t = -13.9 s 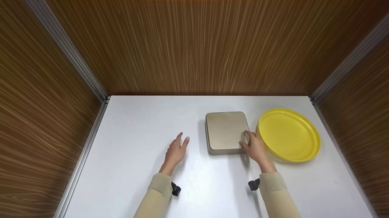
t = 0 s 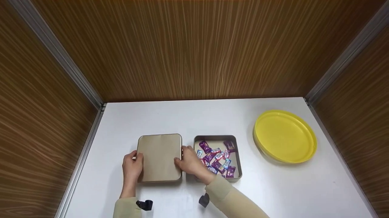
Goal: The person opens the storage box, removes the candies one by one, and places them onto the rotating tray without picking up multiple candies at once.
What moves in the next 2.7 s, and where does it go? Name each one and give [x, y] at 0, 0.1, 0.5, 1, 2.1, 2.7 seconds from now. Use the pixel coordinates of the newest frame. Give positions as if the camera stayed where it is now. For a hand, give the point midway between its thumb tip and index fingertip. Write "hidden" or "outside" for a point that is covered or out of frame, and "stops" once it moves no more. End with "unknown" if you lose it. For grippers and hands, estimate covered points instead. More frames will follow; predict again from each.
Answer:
left hand: [142, 151] [141, 152] [142, 156] [143, 155] [146, 156] [151, 153]
right hand: [181, 153] [179, 154] [179, 157] [177, 158] [175, 162] [189, 153]

